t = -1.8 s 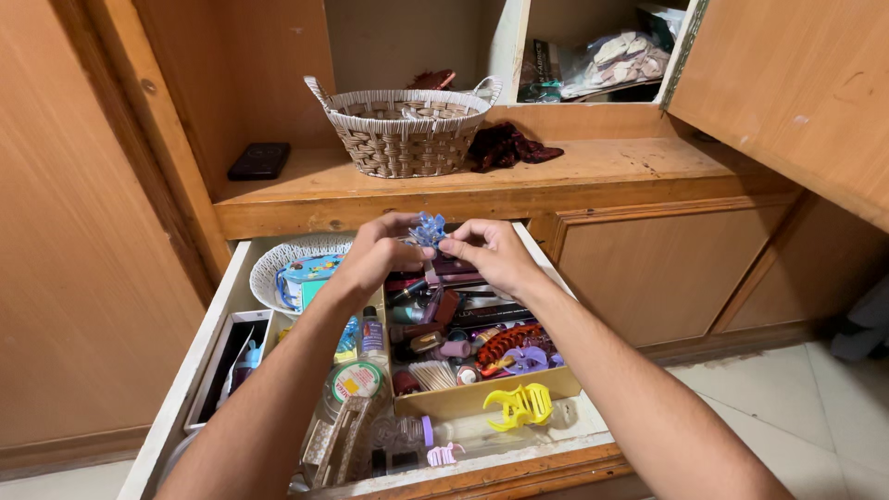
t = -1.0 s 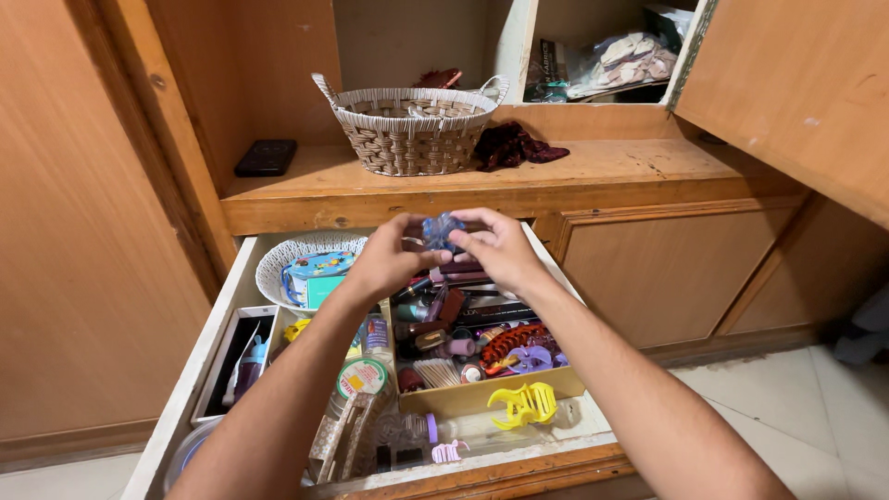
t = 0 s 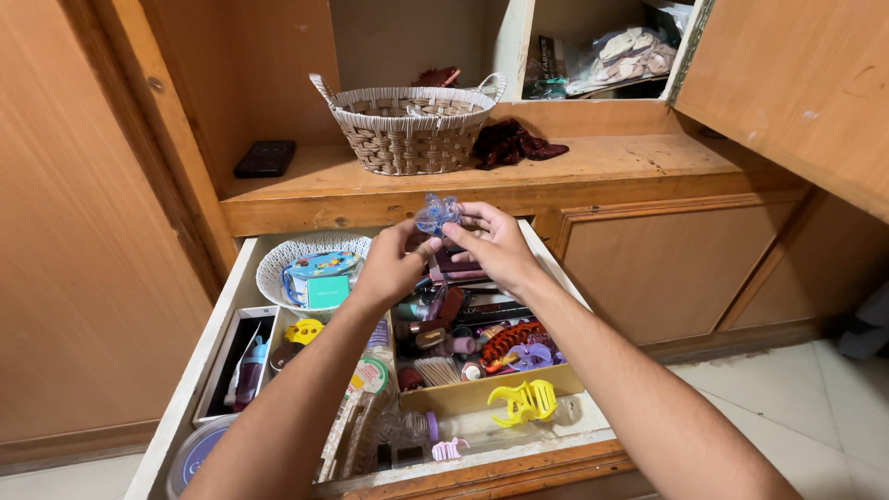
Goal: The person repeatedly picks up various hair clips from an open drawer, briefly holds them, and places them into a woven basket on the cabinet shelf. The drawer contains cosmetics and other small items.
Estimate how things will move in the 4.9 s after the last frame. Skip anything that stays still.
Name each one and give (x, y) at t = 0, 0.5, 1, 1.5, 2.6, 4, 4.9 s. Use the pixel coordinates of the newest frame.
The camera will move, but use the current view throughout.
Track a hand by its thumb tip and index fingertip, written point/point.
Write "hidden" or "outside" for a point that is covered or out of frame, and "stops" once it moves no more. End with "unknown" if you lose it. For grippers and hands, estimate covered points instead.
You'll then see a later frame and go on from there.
left hand: (439, 242)/(439, 232) (429, 233)/(423, 236) (433, 239)/(435, 233) (433, 243)/(433, 207) (435, 253)/(445, 221) (432, 235)/(436, 216) (417, 207)/(413, 186)
right hand: (449, 229)/(450, 210) (438, 229)/(439, 212) (437, 237)/(427, 218) (437, 238)/(427, 221) (435, 251)/(423, 220) (443, 228)/(445, 200) (443, 217)/(449, 192)

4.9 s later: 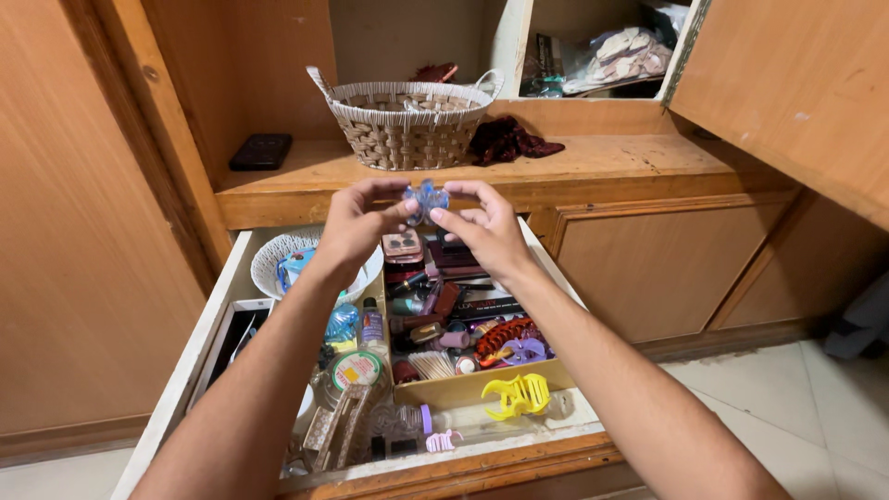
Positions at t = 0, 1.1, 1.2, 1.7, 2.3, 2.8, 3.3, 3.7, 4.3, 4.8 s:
translucent blue flower hair clip: (426, 201) (411, 77) (412, 68) (388, 107) hidden hidden hidden hidden hidden hidden
red banana hair clip: (504, 335) (504, 335) (504, 335) (504, 335) (504, 335) (504, 335) (504, 335) (490, 345) (469, 303) (447, 273)
left hand: (414, 205)/(410, 184) (403, 92)/(396, 80) (404, 81)/(398, 71) (384, 85)/(373, 58) (373, 119)/(371, 97) (391, 175)/(396, 158) (430, 267)/(429, 254) (437, 284)/(440, 277) (434, 268)/(433, 267) (437, 239)/(432, 227)
right hand: (439, 215)/(445, 190) (425, 88)/(433, 81) (424, 76)/(431, 69) (430, 75)/(434, 69) (429, 81)/(422, 79) (425, 159)/(421, 150) (475, 314)/(463, 308) (497, 360)/(476, 342) (452, 277)/(445, 271) (446, 234)/(437, 231)

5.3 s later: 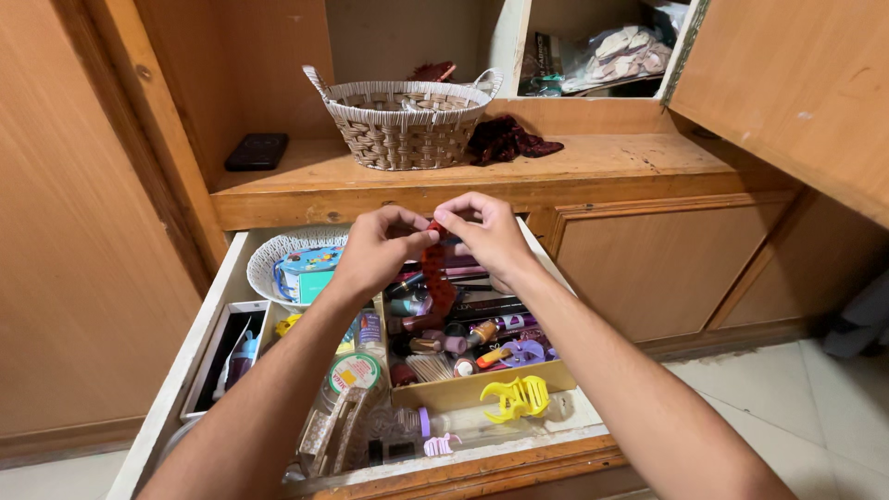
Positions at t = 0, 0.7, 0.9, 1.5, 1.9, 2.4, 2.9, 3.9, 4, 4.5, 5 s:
red banana hair clip: (436, 275) (399, 236) (380, 233) (395, 240) (394, 252) (395, 261) (408, 260) (390, 137) (391, 125) (399, 84) (395, 69)
left hand: (431, 236)/(427, 231) (398, 207)/(401, 204) (385, 210)/(388, 210) (356, 199)/(366, 200) (386, 218)/(388, 221) (397, 226)/(393, 229) (410, 226)/(406, 224) (355, 146)/(348, 135) (354, 133)/(349, 125) (363, 77)/(360, 81) (366, 77)/(351, 73)
right hand: (443, 214)/(442, 214) (418, 187)/(408, 184) (425, 197)/(415, 194) (460, 206)/(454, 207) (427, 216)/(420, 211) (419, 221)/(415, 213) (422, 214)/(419, 206) (440, 145)/(435, 136) (441, 134)/(437, 126) (445, 96)/(438, 93) (439, 79)/(435, 74)

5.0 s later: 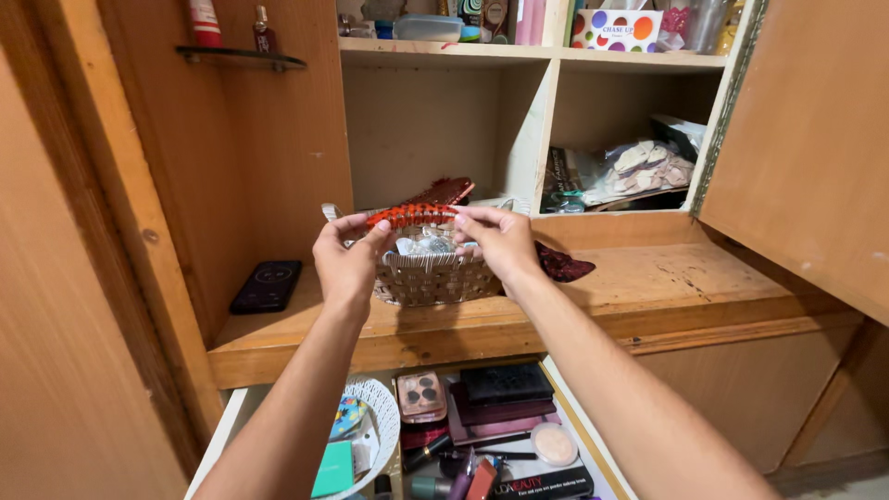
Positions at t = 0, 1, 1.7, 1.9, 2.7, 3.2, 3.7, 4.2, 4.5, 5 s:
red banana hair clip: (414, 214) (408, 253) hidden hidden hidden hidden hidden hidden hidden hidden
purple flower hair clip: outside outside outside outside outside (488, 471) (451, 431) (454, 423) stops
left hand: (382, 225)/(366, 218) (387, 247)/(386, 223) (437, 360)/(438, 346) (449, 412)/(450, 394) outside/(488, 497) (475, 429)/(481, 434) (442, 420)/(440, 390) (444, 420)/(446, 383) (446, 414)/(442, 383) (467, 463)/(445, 372)
right hand: (462, 220)/(457, 213) (480, 242)/(475, 234) (490, 380)/(486, 372) (492, 450)/(486, 434) outside (493, 432)/(494, 417) (487, 407)/(482, 393) (475, 421)/(467, 395) (477, 409)/(469, 389) (478, 408)/(474, 401)

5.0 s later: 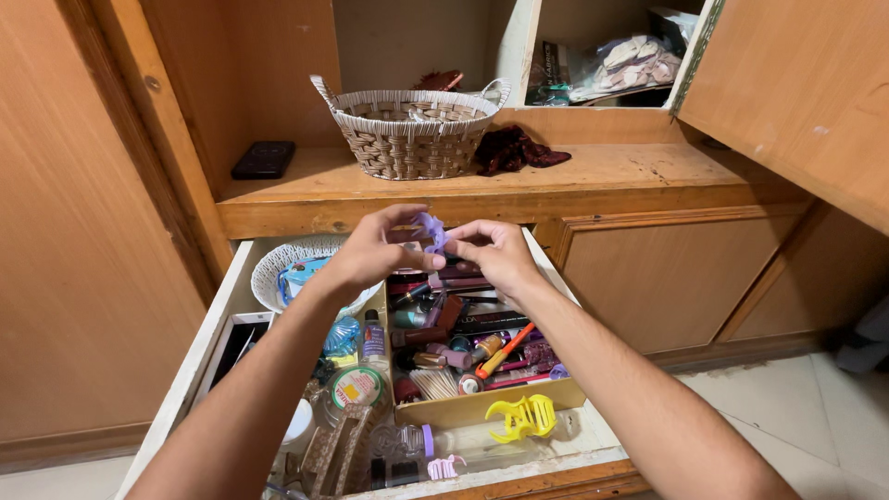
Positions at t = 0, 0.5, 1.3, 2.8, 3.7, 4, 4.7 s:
purple flower hair clip: (432, 233) (429, 233) (428, 235) (429, 234) (438, 229) (441, 225) (425, 215)
left hand: (438, 265)/(425, 210) (424, 244)/(419, 222) (423, 261)/(426, 211) (418, 241)/(428, 217) (429, 245)/(426, 209) (429, 239)/(424, 207) (420, 228)/(418, 207)
right hand: (452, 243)/(449, 239) (448, 245)/(444, 220) (443, 252)/(444, 244) (449, 251)/(449, 233) (456, 236)/(456, 231) (460, 232)/(461, 227) (449, 225)/(452, 192)

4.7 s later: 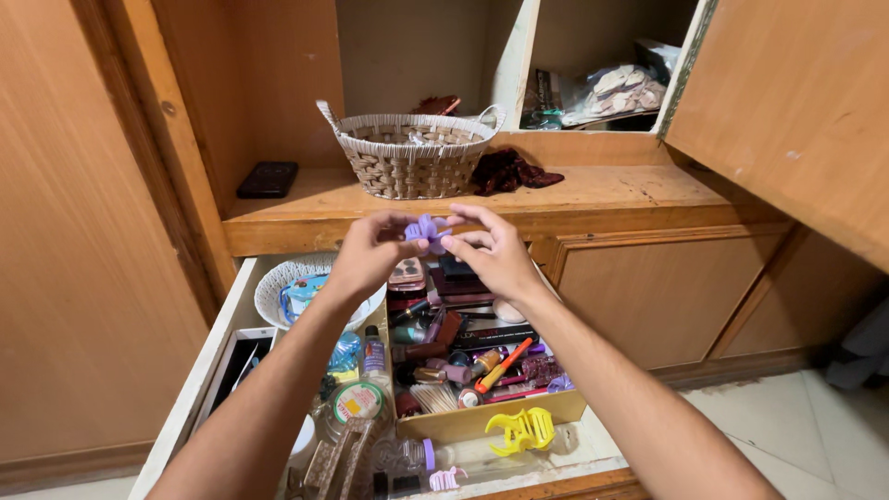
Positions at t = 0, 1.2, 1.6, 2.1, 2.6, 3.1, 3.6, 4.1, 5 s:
purple flower hair clip: (426, 232) (416, 99) hidden hidden hidden hidden hidden hidden hidden
small maroon claw clip: (543, 364) (543, 364) (543, 364) (543, 364) (543, 364) (545, 360) (499, 316) (473, 283) (412, 218)
left hand: (421, 245)/(419, 224) (398, 110)/(391, 95) (396, 108)/(392, 93) (396, 150)/(399, 137) (437, 231)/(438, 225) (449, 298)/(450, 288) (456, 296)/(454, 288) (464, 292)/(460, 277) (409, 229)/(405, 198)
right hand: (449, 242)/(451, 210) (436, 103)/(431, 107) (444, 95)/(443, 112) (440, 129)/(433, 131) (491, 284)/(479, 281) (546, 376)/(523, 358) (495, 325)/(482, 313) (469, 294)/(466, 263) (422, 224)/(419, 211)

